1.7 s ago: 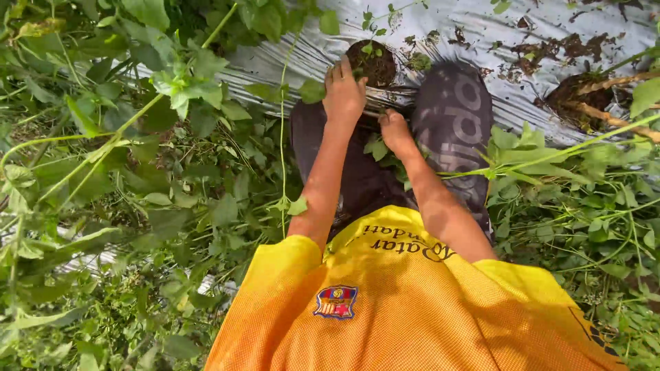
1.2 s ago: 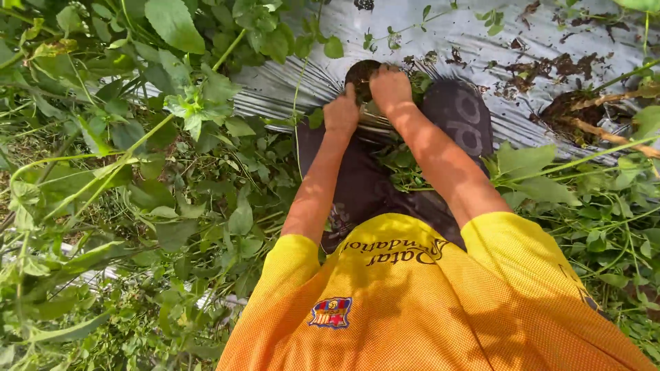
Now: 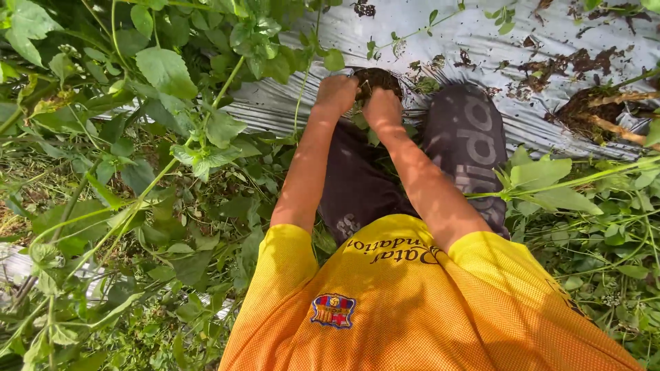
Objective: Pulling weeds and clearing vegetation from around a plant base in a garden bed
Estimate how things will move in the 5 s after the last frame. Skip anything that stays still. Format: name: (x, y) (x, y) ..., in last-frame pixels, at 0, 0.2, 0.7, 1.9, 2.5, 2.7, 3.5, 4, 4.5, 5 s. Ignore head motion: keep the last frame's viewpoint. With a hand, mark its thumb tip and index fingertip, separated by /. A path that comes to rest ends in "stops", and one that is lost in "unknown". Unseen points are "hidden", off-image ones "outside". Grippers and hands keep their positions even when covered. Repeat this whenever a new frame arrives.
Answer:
small leafy weed bunch: (366, 120) (367, 124) (409, 162) hidden hidden hidden hidden hidden hidden hidden
left hand: (357, 86)/(354, 85) (359, 87)/(353, 90) (367, 98)/(364, 105) (340, 113)/(337, 89) (333, 109)/(337, 91) (340, 109)/(338, 87) (336, 109)/(331, 92) (336, 109)/(332, 90) (340, 111)/(335, 92) (361, 103)/(361, 84)
right hand: (369, 100)/(374, 97) (369, 105)/(376, 100) (371, 160)/(379, 159) (355, 102)/(354, 87) (365, 100)/(351, 81) (361, 97)/(366, 89) (355, 105)/(365, 105) (357, 103)/(369, 107) (360, 104)/(370, 112) (368, 104)/(368, 106)

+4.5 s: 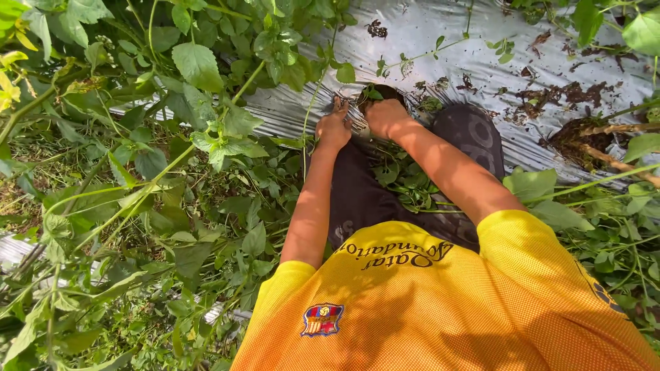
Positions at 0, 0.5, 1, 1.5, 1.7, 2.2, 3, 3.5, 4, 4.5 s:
small weed seedling: (372, 94) (376, 94) (378, 102) (380, 99) (377, 98) (377, 120) (375, 121) hidden hidden hidden
leafy weed with long pale stem: (547, 196) (547, 196) (547, 196) (547, 196) (547, 196) (547, 196) (547, 196) (547, 196) (547, 196) (511, 202)
left hand: (351, 119)/(347, 101) (371, 113)/(373, 96) (371, 106)/(373, 107) (377, 111)/(373, 104) (373, 113)/(371, 106) (371, 114)/(369, 100) (371, 110)/(370, 103) (374, 156)/(386, 130) (378, 138)/(387, 112) (385, 165)/(400, 154)
right hand: (371, 114)/(379, 123) (379, 114)/(379, 116) (391, 117)/(384, 112) (380, 115)/(388, 110) (383, 107)/(387, 98) (385, 118)/(386, 114) (387, 119)/(389, 105) (384, 192)/(379, 176) (426, 171)/(410, 135) (434, 190)/(437, 180)

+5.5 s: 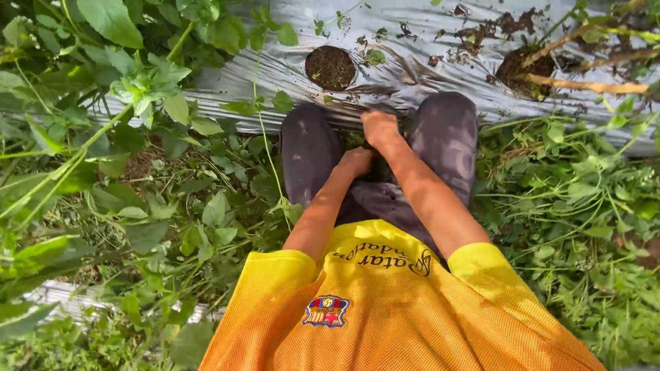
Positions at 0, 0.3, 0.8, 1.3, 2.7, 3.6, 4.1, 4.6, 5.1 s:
tall weed with oval leaves: hidden hidden (239, 26) (279, 42) (291, 33) (232, 145) (258, 209) (222, 244) hidden
left hand: (371, 165)/(371, 161) (335, 109)/(338, 94) (269, 58)/(220, 51) (293, 84)/(295, 94) (311, 114)/(310, 119) (273, 190)/(270, 190) (298, 229)/(294, 224) (301, 227)/(296, 234) (249, 55)/(242, 31)
right hand: (369, 125)/(366, 121) (343, 81)/(340, 79) (350, 74)/(341, 77) (330, 49)/(324, 50) (311, 84)/(313, 90) (312, 121)/(305, 118) (327, 101)/(321, 103) (294, 86)/(285, 70) (261, 25)/(267, 44)

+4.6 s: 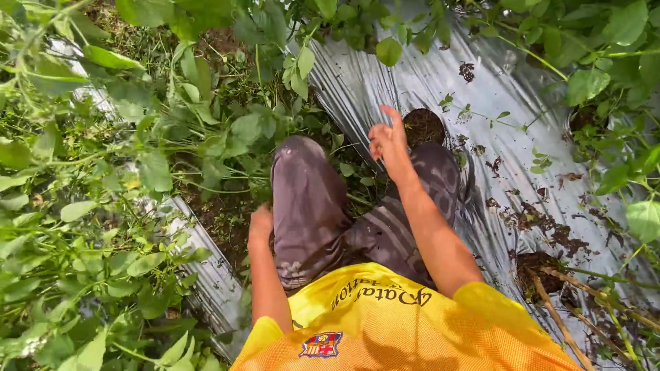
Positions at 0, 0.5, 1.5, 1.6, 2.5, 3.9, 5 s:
slender sparse-leaved weed: hidden (429, 46) (434, 35) (430, 36) (438, 55) (433, 62) hidden
left hand: (280, 211)/(272, 210) (370, 88)/(382, 70) (373, 99)/(374, 104) (368, 101)/(366, 106) (345, 121)/(343, 119) (306, 36)/(299, 5) (304, 37)/(306, 10)
right hand: (377, 130)/(383, 112) (400, 62)/(391, 76) (409, 74)/(399, 78) (399, 77)/(393, 84) (413, 83)/(399, 85) (401, 102)/(391, 106) (356, 124)/(382, 121)

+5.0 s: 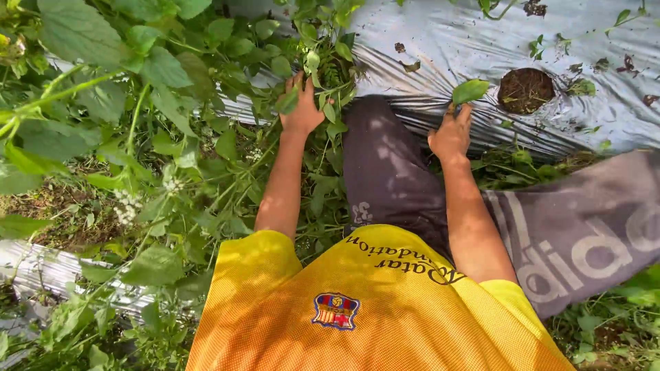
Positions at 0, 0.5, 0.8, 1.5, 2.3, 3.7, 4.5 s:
tall branching broadleaf weed: (322, 41) (345, 12) (372, 24) (345, 76) (297, 123) (247, 137) (278, 195)
left hand: (332, 104)/(312, 81) (358, 69)/(332, 21) (364, 83)/(352, 54) (353, 130)/(347, 132) (395, 170)/(386, 160) (300, 131)/(302, 130) (319, 91)/(323, 66)
right hand: (431, 135)/(452, 113) (426, 130)/(448, 113) (430, 129)/(454, 107) (381, 104)/(379, 76) (331, 182)/(332, 171) (328, 59)/(297, 64) (311, 24)/(317, 12)

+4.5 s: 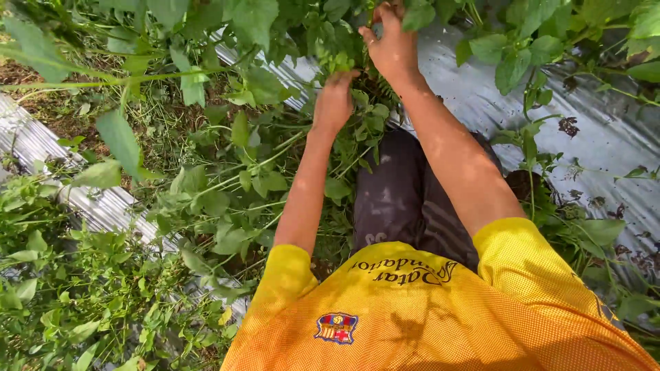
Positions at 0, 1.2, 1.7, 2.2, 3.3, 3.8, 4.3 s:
dense weed clump with ferny leaves: (366, 88) (366, 88) (366, 88) (372, 75) (357, 77) stops
left hand: (342, 92)/(355, 72) (350, 102)/(352, 112) (356, 108)/(361, 123) (364, 125)/(342, 115) (364, 132)/(348, 129) (361, 138)/(351, 144) (365, 135)/(355, 141)
right hand: (361, 30)/(371, 22) (381, 32)/(382, 32) (380, 41)/(384, 43) (367, 106)/(387, 106) (356, 89)/(349, 99) (357, 98)/(351, 110) (357, 96)/(351, 105)

